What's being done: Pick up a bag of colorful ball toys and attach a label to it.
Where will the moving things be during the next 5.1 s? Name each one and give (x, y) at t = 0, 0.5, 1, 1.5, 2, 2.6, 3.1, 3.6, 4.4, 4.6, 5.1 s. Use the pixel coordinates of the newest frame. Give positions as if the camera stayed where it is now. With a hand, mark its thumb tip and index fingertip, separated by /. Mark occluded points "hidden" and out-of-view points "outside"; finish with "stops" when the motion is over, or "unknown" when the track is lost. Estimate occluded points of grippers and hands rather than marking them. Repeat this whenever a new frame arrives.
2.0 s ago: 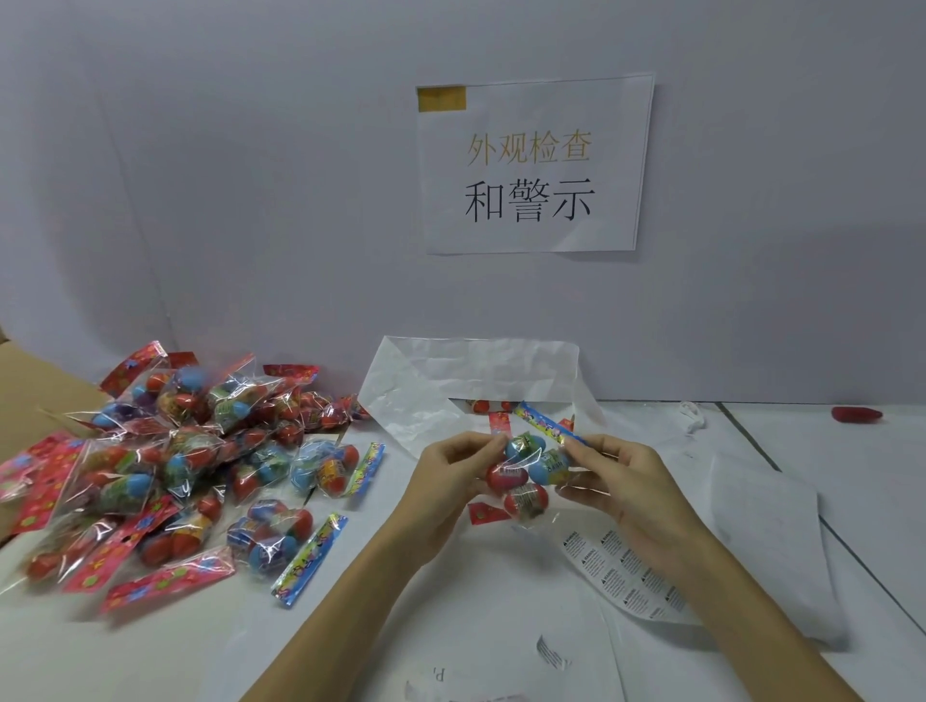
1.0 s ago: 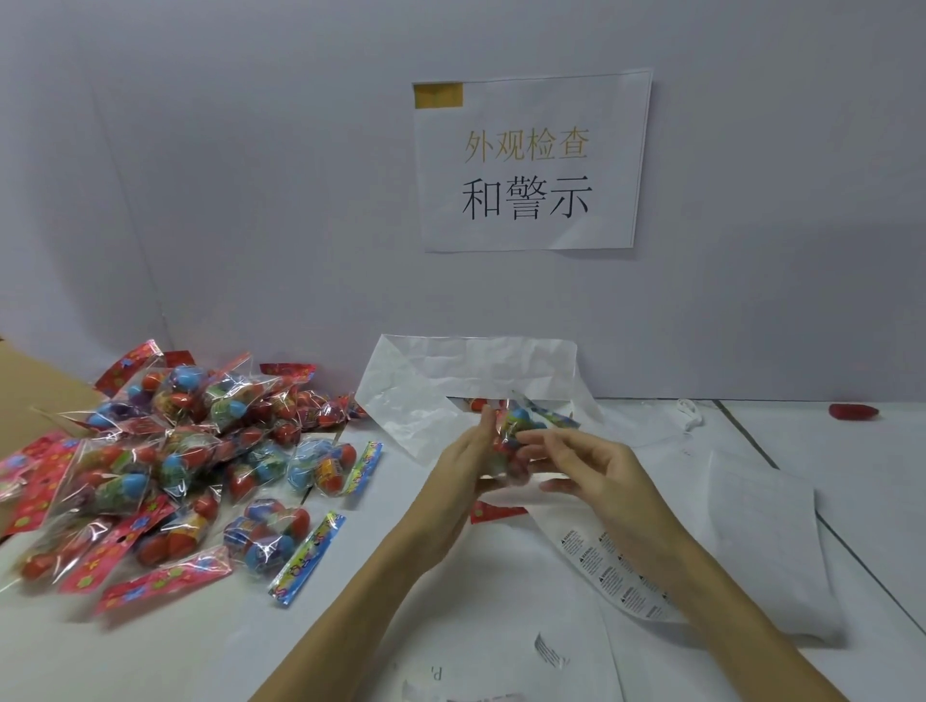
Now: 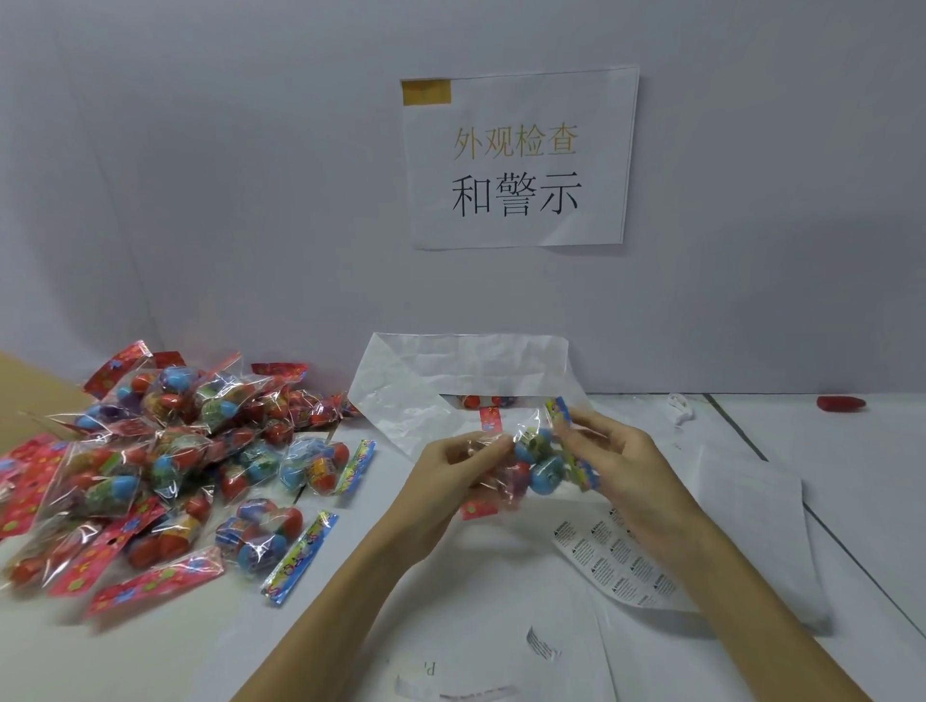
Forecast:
clear bag of colorful balls with blue header: (532, 457) (520, 435) (472, 418) (508, 442) (468, 424) (483, 419) (468, 425) (491, 424) (513, 440) (510, 440) (503, 437)
long white strip of labels: (611, 556) (611, 556) (611, 556) (621, 558) (605, 547) (601, 543) (598, 541) (597, 542) (590, 523) (589, 532) (583, 518)
left hand: (511, 435)/(521, 447) (508, 450)/(498, 423) (480, 431)/(469, 383) (540, 531)/(533, 494) (483, 436)/(491, 412) (501, 445)/(483, 441) (467, 424)/(476, 433) (496, 459)/(516, 460) (517, 461)/(524, 470) (524, 466)/(526, 478) (522, 467)/(514, 484)
right hand: (555, 420)/(545, 411) (548, 437)/(535, 430) (552, 496)/(542, 474) (552, 536)/(537, 477) (551, 499)/(551, 496) (551, 473)/(548, 480) (549, 470)/(546, 477) (549, 470)/(546, 482) (551, 486)/(546, 468) (537, 488)/(545, 483) (562, 460)/(554, 450)

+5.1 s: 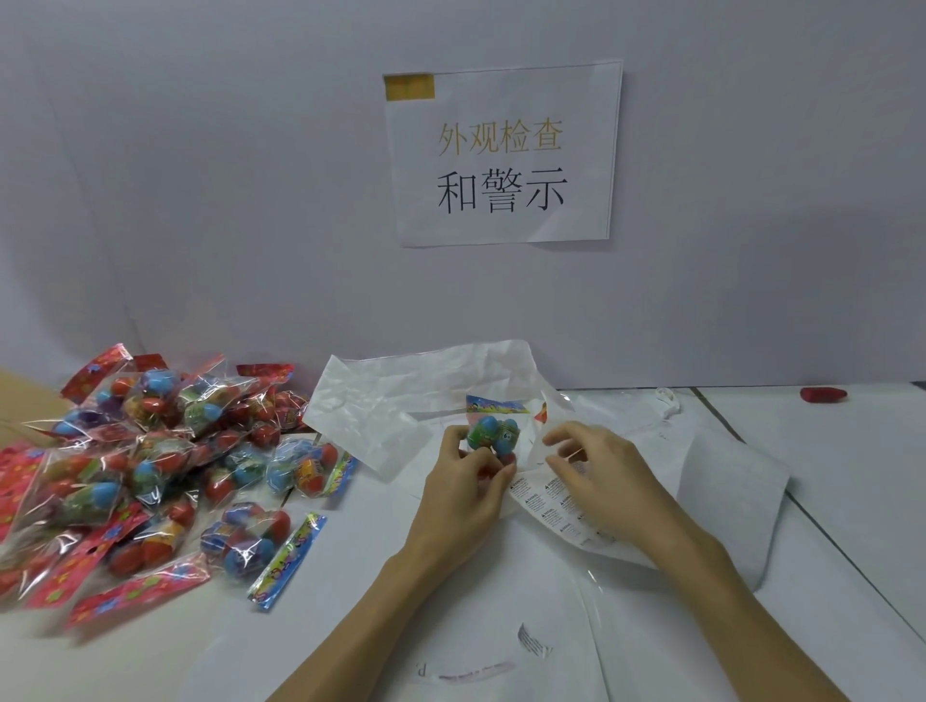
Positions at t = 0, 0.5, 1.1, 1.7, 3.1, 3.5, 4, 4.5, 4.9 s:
clear bag of colorful balls with blue header: (492, 434) (420, 418) (403, 412) (438, 411) (485, 421) (484, 422) (470, 429) (389, 388) (452, 392)
long white strip of labels: (572, 514) (550, 487) (524, 424) (516, 445) (514, 481) (514, 480) (521, 478) (535, 487) (535, 487)
small white printed label: hidden hidden hidden hidden hidden hidden (517, 455) (547, 401) (528, 411)
left hand: (511, 464)/(504, 481) (444, 434)/(440, 454) (428, 413)/(434, 429) (464, 419)/(466, 430) (482, 432)/(507, 449) (479, 434)/(504, 457) (479, 443)/(500, 449) (430, 400)/(411, 392) (463, 401)/(456, 380)
right hand: (551, 456)/(543, 447) (605, 552)/(602, 512) (643, 441)/(616, 436) (550, 443)/(549, 439) (507, 453)/(511, 445) (506, 456)/(509, 450) (521, 452)/(523, 451) (561, 408)/(564, 402) (542, 410)/(549, 381)

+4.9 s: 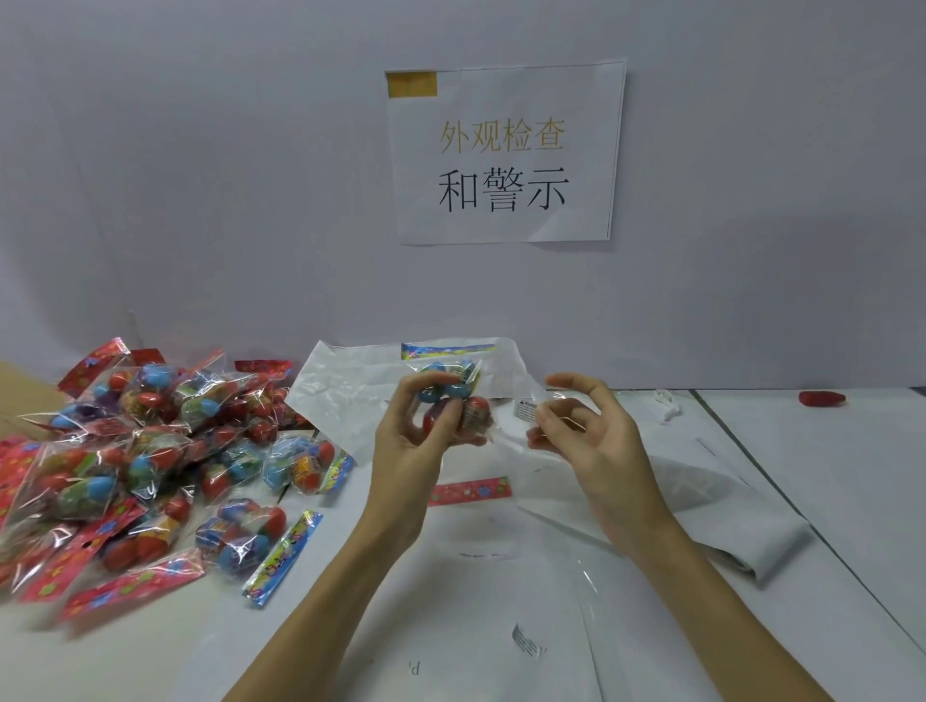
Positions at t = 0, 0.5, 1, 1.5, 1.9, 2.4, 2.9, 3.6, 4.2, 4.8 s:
clear bag of colorful balls with blue header: (450, 391) (475, 404) (476, 407) (471, 409) (493, 408) (481, 426) (488, 410) (528, 405) hidden hidden
long white strip of labels: (538, 470) (538, 470) (538, 470) (538, 470) (538, 470) (538, 470) (538, 470) (538, 470) (591, 438) (587, 452)
small white printed label: (527, 411) (502, 431) (505, 435) (500, 429) (504, 432) (509, 436) hidden hidden hidden hidden
left hand: (461, 400)/(455, 379) (477, 417)/(483, 389) (502, 422)/(483, 385) (497, 421)/(478, 387) (503, 421)/(442, 356) (448, 402)/(450, 383) (436, 381)/(463, 393) (422, 388)/(454, 392) (458, 452)/(471, 407) (377, 414)/(383, 378)
right hand: (541, 410)/(548, 382) (514, 428)/(530, 384) (510, 430)/(529, 386) (526, 428)/(532, 403) (507, 431)/(512, 426) (515, 420)/(503, 421) (497, 446)/(509, 415) (566, 389)/(539, 399) (671, 446)/(677, 429) (647, 453)/(678, 460)

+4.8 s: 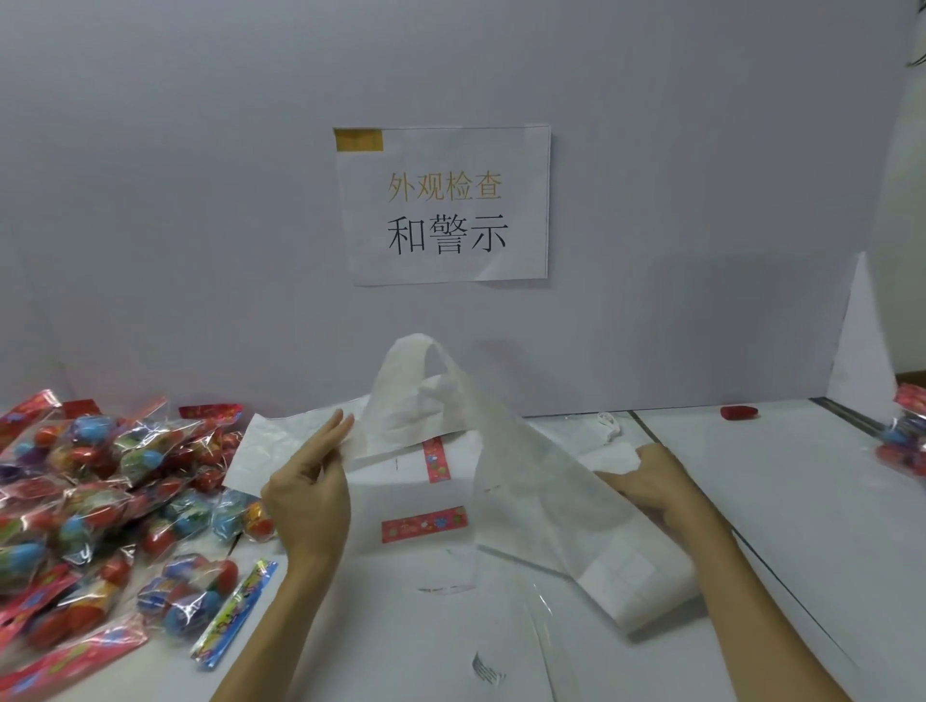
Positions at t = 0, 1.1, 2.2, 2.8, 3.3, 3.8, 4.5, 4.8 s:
clear bag of colorful balls with blue header: (246, 517) (246, 517) (246, 517) (246, 517) (259, 465) (271, 418) (434, 479) (443, 498)
long white strip of labels: (528, 478) (572, 467) (508, 459) (448, 468) (450, 477) (469, 479) (513, 470) (513, 470)
left hand: (331, 453)/(337, 417) (450, 474)/(415, 457) (456, 449)/(463, 432) (276, 472)/(292, 423) (283, 479)/(267, 462) (277, 416)/(271, 394) (439, 455)/(438, 448) (411, 448)/(441, 466)
right hand: (590, 473)/(618, 477) (494, 467)/(502, 415) (509, 436)/(517, 422) (489, 484)/(484, 434) (501, 453)/(496, 405) (453, 515)/(430, 496) (475, 449)/(453, 458) (477, 457)/(465, 460)

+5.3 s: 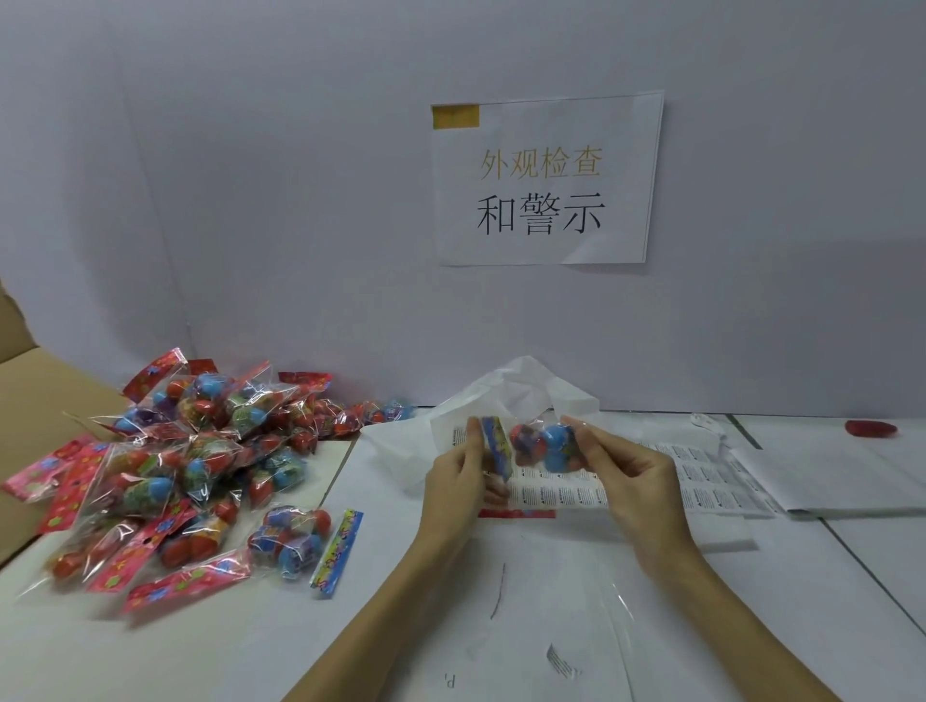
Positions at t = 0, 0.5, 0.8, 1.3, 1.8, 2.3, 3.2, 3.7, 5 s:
clear bag of colorful balls with blue header: (532, 446) (529, 468) (527, 474) (533, 483) (523, 493) (517, 468) (521, 471) (539, 506) (562, 487)
left hand: (476, 423)/(509, 462) (530, 459)/(519, 431) (531, 461)/(528, 443) (512, 442)/(519, 453) (515, 439)/(528, 457) (504, 435)/(513, 429) (496, 424)/(487, 429) (554, 474)/(553, 456) (529, 484)/(555, 472)
right hand: (582, 436)/(569, 420) (566, 441)/(564, 433) (561, 455)/(552, 448) (581, 437)/(554, 448) (551, 460)/(530, 463) (588, 425)/(538, 451) (563, 447)/(530, 465) (554, 457)/(540, 460) (582, 436)/(565, 437)

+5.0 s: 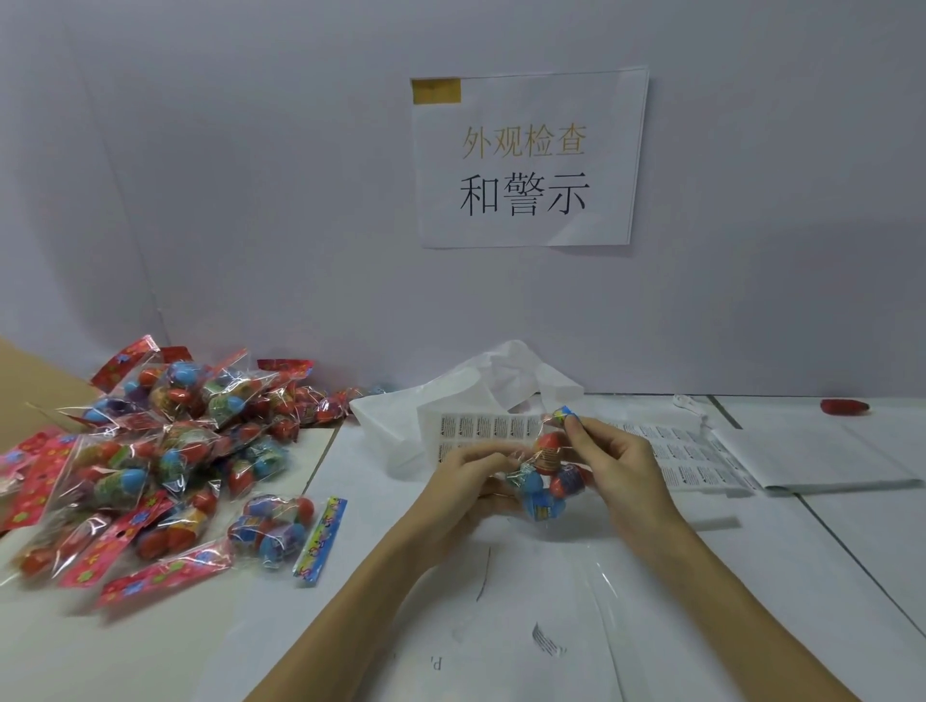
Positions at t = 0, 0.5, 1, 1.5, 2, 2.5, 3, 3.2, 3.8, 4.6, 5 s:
clear bag of colorful balls with blue header: (547, 469) (548, 467) (527, 428) (520, 441) (533, 427) (458, 403) (397, 378) (436, 402) (470, 414) (488, 413) (497, 417)
long white strip of labels: (651, 452) (651, 452) (651, 452) (651, 452) (651, 452) (651, 452) (556, 470) (564, 490) (571, 465) (611, 466) (613, 464)
left hand: (514, 467)/(540, 455) (518, 473)/(538, 458) (530, 455)/(515, 429) (533, 466)/(523, 448) (508, 429)/(505, 430) (459, 408)/(451, 399) (428, 407)/(432, 391) (458, 414)/(456, 427) (484, 419)/(487, 447) (500, 431)/(503, 443) (502, 436)/(509, 445)
right hand: (566, 418)/(550, 419) (566, 417)/(550, 417) (556, 419)/(530, 428) (537, 437)/(516, 442) (546, 432)/(540, 426) (553, 452)/(539, 436) (538, 467)/(521, 415) (537, 456)/(547, 464) (518, 451)/(529, 404) (517, 454)/(512, 430) (521, 452)/(521, 439)

